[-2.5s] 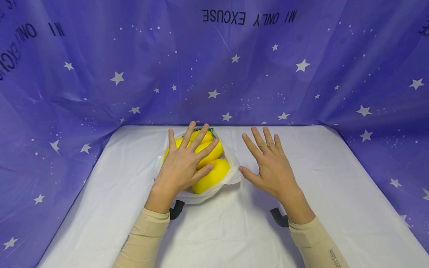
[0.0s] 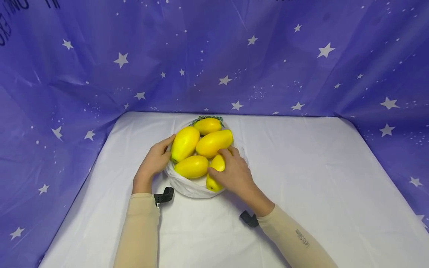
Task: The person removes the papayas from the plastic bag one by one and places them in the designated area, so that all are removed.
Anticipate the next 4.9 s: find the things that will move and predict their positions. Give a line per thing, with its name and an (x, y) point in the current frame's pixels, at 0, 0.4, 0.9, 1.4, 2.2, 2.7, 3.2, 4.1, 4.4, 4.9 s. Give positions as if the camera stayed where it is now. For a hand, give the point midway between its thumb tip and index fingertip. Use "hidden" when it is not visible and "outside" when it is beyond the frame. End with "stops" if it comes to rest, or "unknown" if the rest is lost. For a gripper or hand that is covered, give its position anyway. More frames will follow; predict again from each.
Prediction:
large yellow papaya: (217, 173) (218, 174) (222, 169) (238, 152) (260, 143) (262, 144) (268, 145) stops
right hand: (212, 161) (213, 162) (216, 157) (234, 141) (256, 135) (258, 137) (260, 130) (227, 124) (216, 133) (211, 140)

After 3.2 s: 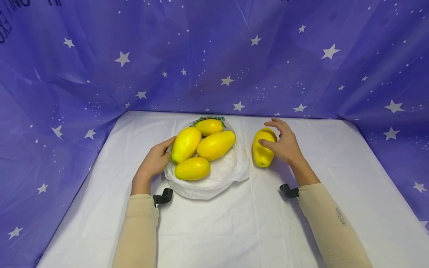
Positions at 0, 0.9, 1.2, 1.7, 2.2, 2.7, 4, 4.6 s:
plump yellow papaya: (217, 145) (217, 145) (214, 146) (216, 149) (218, 150) (230, 142) (280, 139) (299, 146)
right hand: (262, 132) (229, 125) (217, 134) (212, 141) (214, 145) (227, 138) (281, 136) (299, 143)

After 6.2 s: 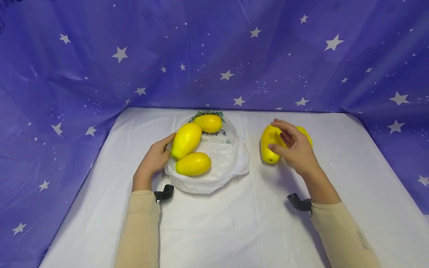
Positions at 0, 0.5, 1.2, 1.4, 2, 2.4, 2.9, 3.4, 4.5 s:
small yellow papaya with green tip: (194, 164) (194, 164) (194, 164) (193, 166) (203, 165) (214, 154) (241, 140) (273, 128) (325, 138)
right hand: (271, 135) (232, 130) (189, 155) (188, 165) (198, 162) (212, 151) (242, 136) (276, 122) (328, 130)

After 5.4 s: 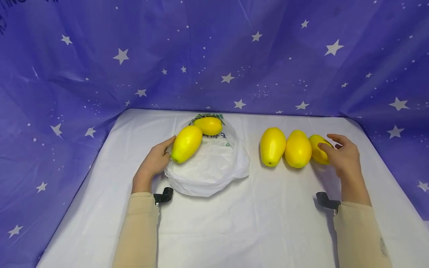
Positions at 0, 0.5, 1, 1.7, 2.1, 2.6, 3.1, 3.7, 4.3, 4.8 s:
large yellow papaya with green tip: (187, 144) (187, 144) (187, 144) (187, 144) (187, 144) (187, 144) (187, 147) (194, 150) (200, 154) (206, 154)
right hand: (325, 138) (305, 130) (261, 128) (218, 120) (206, 119) (193, 127) (183, 135) (191, 142) (198, 145) (206, 145)

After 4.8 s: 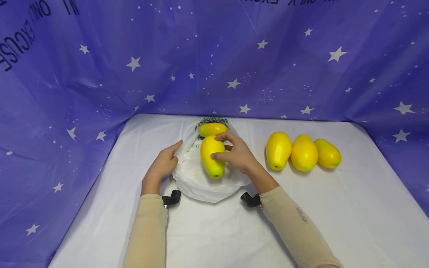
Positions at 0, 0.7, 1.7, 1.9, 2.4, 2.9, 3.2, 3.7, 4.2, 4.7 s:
large yellow papaya with green tip: (213, 156) (241, 156) (272, 180) (281, 186) (292, 192) (295, 188) (294, 189) (289, 186) stops
right hand: (213, 148) (242, 149) (277, 176) (284, 182) (295, 188) (301, 184) (300, 183) (286, 165) (253, 141) (224, 128)

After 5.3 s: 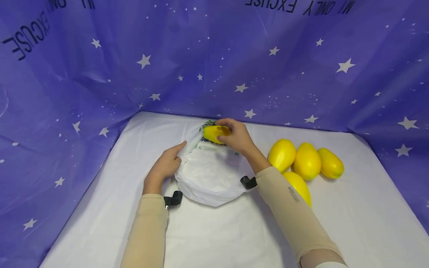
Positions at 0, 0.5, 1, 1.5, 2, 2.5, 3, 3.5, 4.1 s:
small yellow papaya: (217, 134) (215, 138) (217, 140) (224, 140) (244, 141) (268, 145) (286, 153) (301, 162) (315, 173)
right hand: (216, 131) (214, 137) (215, 138) (223, 137) (246, 139) (271, 145) (290, 152) (307, 162) (319, 173)

